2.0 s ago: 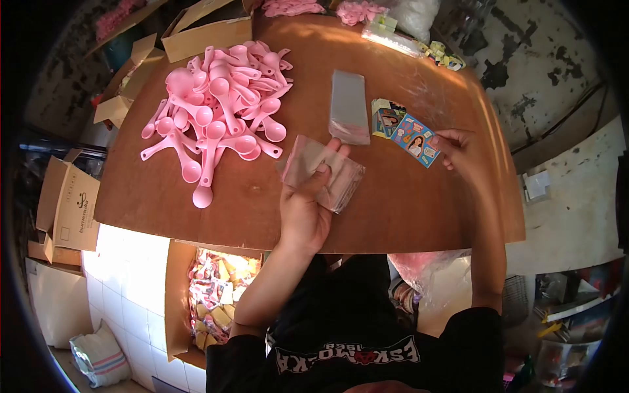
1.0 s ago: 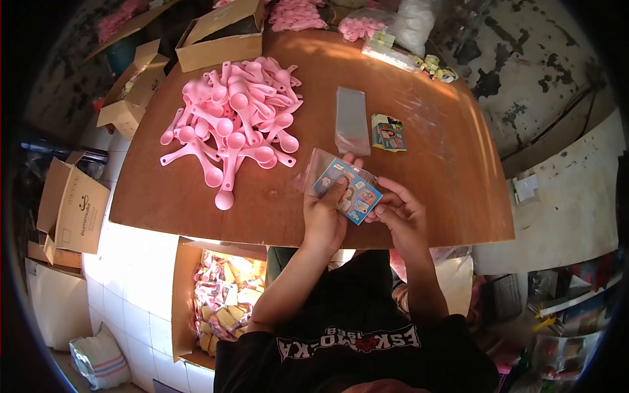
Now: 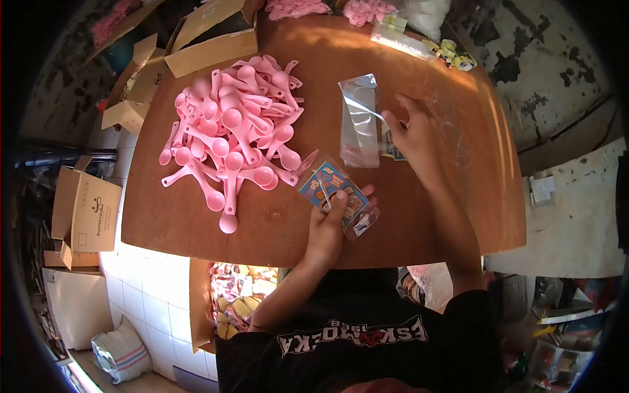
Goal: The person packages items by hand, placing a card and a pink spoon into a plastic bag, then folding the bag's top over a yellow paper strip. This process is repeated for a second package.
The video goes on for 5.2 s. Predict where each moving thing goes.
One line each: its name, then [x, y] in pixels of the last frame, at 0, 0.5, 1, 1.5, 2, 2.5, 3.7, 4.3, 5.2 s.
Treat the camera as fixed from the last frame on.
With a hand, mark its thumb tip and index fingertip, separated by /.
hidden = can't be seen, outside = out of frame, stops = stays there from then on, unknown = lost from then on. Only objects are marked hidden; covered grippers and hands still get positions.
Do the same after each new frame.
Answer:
blue picture card with yellow back: [333, 193] [353, 192] [371, 214] [377, 211] [381, 202] [388, 200] [378, 192] [343, 195] [349, 200]
clear plastic bag: [336, 195] [349, 188] [365, 208] [370, 203] [377, 198] [385, 194] [376, 190] [335, 188] [341, 189]
left hand: [342, 191]/[352, 182] [277, 266]/[303, 238] [286, 341]/[285, 343] [274, 348]/[272, 349] [298, 306]/[298, 303] outside [319, 204]/[325, 181] [328, 178]/[338, 165] [347, 188]/[356, 172]
right hand: [384, 117]/[392, 110] [375, 197]/[372, 186] [393, 217]/[388, 207] [397, 216]/[393, 207] [402, 208]/[398, 199] [408, 208]/[404, 197] [399, 200]/[395, 189] [369, 212]/[366, 199] [368, 213]/[366, 204]

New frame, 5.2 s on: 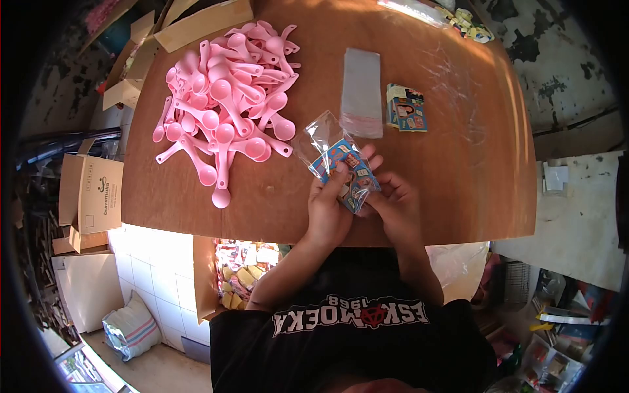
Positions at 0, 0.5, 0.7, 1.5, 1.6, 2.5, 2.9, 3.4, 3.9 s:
blue picture card with yellow back: [345, 175] [336, 166] [333, 164] [358, 176] [362, 179] [342, 181] [298, 184] [294, 196] [285, 179]
clear plastic bag: [336, 162] [335, 162] [337, 160] [355, 176] [358, 178] [354, 197] [323, 206] [318, 216] [313, 200]
pink plastic spoon: hidden hidden hidden hidden hidden hidden hidden [279, 87] [359, 113]
left hand: [341, 163]/[353, 144] [322, 154]/[334, 135] [325, 155]/[330, 135] [348, 165]/[358, 149] [353, 170]/[364, 151] [348, 176]/[354, 153] [298, 179]/[303, 154] [298, 194]/[300, 166] [282, 172]/[290, 151]
right hand: [366, 189]/[365, 179] [381, 191]/[375, 181] [383, 192]/[382, 186] [383, 185]/[377, 177] [378, 191]/[375, 188] [388, 199]/[400, 193] [395, 201]/[393, 184] [295, 80]/[284, 68] [392, 108]/[384, 98]

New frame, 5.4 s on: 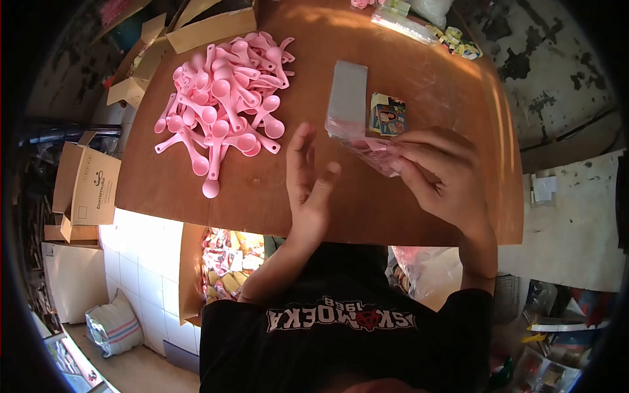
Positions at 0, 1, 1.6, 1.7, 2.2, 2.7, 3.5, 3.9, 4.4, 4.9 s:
blue picture card with yellow back: [371, 153] hidden [347, 215] [346, 210] [345, 185] [339, 190] [345, 188] [342, 198] [343, 201] [338, 203]
clear plastic bag: [375, 155] [371, 201] [361, 192] [359, 189] [353, 165] [342, 175] [347, 176] [346, 180] [345, 187] [341, 191]
pink plastic spoon: [375, 148] hidden [355, 203] [355, 199] [358, 168] [345, 176] [357, 174] [354, 173] [355, 176] [349, 177]
left hand: [329, 160]/[304, 121] [362, 190]/[372, 176] [338, 184]/[341, 164] [338, 184]/[341, 165] [343, 159]/[345, 145] [326, 168]/[328, 153] [354, 186]/[345, 142] [348, 179]/[341, 150] [326, 165]/[328, 159] [318, 171]/[327, 165]
right hand: [403, 158]/[403, 146] [391, 178]/[392, 173] [488, 101]/[481, 94] [459, 107]/[456, 99] [366, 180]/[365, 147] [452, 109]/[457, 117] [369, 171]/[363, 162] [367, 167]/[361, 161] [367, 166]/[364, 159] [367, 174]/[360, 170]

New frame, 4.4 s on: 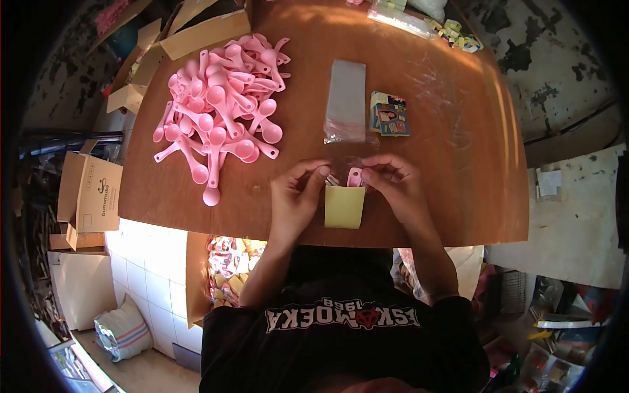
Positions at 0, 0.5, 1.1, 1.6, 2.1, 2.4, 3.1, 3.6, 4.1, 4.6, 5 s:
blue picture card with yellow back: [344, 207] [338, 209] [334, 210] [335, 208] [241, 294] hidden hidden hidden hidden hidden hidden
clear plastic bag: [345, 193] [341, 197] [336, 199] [337, 198] [240, 285] hidden hidden hidden hidden hidden hidden
clear plastic bag: [346, 100] [346, 100] [346, 100] [346, 100] [346, 100] [346, 100] [347, 108] [326, 174] [317, 174] [313, 166] [321, 164]
blue picture card with yellow back: [393, 120] [393, 120] [393, 120] [393, 120] [393, 120] [393, 120] [393, 120] [393, 120] [395, 121] [393, 184] [366, 193]
left hand: [325, 171]/[327, 164] [318, 177]/[326, 171] [321, 177]/[320, 166] [331, 194]/[324, 164] [237, 282]/[232, 265] [228, 277]/[214, 265] [313, 215]/[322, 185] [330, 177]/[337, 164] [322, 177]/[323, 158] [316, 164]/[316, 146] [320, 162]/[324, 146]
right hand: [367, 170]/[364, 163] [367, 178]/[360, 175] [359, 191]/[354, 179] [356, 195]/[358, 170] [376, 205]/[368, 181] [372, 186]/[368, 172] [371, 126]/[374, 127] [395, 147]/[400, 138] [404, 129]/[420, 130] [411, 196]/[415, 182] [385, 205]/[389, 188]

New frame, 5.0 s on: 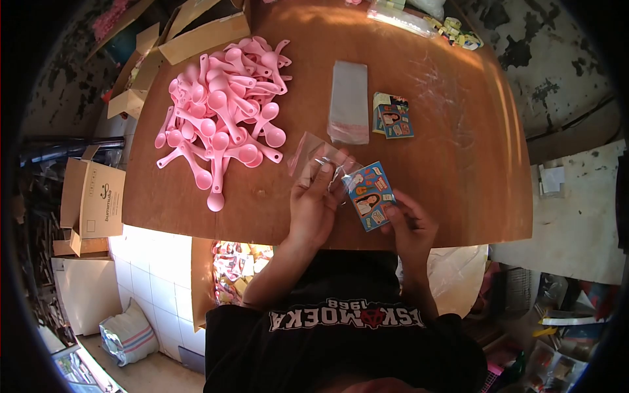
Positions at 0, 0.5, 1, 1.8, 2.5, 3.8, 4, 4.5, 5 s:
clear plastic bag: [325, 168] [337, 182] [339, 177] [353, 191] [350, 197] [287, 212] [289, 209] [289, 213] [296, 203]
blue picture card with yellow back: [371, 196] [352, 193] [343, 181] [349, 193] [341, 189] [265, 197] [268, 194] [268, 195] [267, 183]
pink plastic spoon: [263, 119] [263, 119] [263, 119] [263, 119] [263, 119] [272, 113] [337, 98] [329, 123] [348, 125]
left hand: [325, 166]/[328, 149] [348, 179]/[357, 167] [355, 187]/[365, 174] [352, 190]/[358, 165] [358, 194]/[364, 170] [272, 198]/[279, 172] [275, 196]/[283, 171] [276, 196]/[281, 170] [275, 183]/[276, 154]
right hand: [390, 207]/[394, 190] [375, 203]/[377, 187] [374, 206]/[378, 189] [376, 207]/[374, 200] [364, 209]/[365, 209] [286, 89]/[289, 92] [324, 75]/[321, 76] [351, 130]/[359, 125] [381, 139]/[385, 133]

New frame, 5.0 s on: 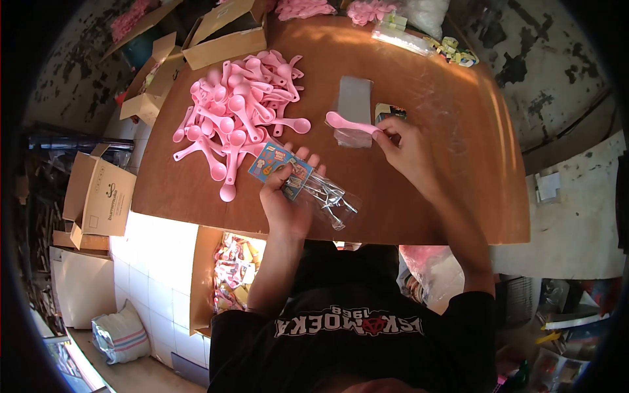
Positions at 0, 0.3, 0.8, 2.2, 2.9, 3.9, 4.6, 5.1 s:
clear plastic bag: [305, 186] [294, 171] [302, 166] [397, 144] [365, 167] [366, 179] [343, 169] [356, 158]
blue picture card with yellow back: [280, 170] [267, 160] [284, 159] [378, 138] [355, 193] hidden [340, 189] [366, 178]
pink plastic spoon: [352, 124] [383, 186] [357, 186] [389, 120] [354, 156] hidden [335, 163] [360, 154]
left hand: [287, 168]/[290, 146] [271, 153]/[275, 134] [290, 154]/[287, 136] [325, 154]/[347, 148] [353, 153]/[356, 142] [365, 182]/[367, 161] [328, 166]/[327, 156] [353, 168]/[351, 147]
right hand: [380, 137]/[384, 133] [416, 199]/[415, 194] [389, 203]/[387, 198] [430, 145]/[422, 130] [384, 136]/[386, 136] [383, 157]/[381, 151] [460, 104]/[463, 99] [374, 165]/[372, 156]

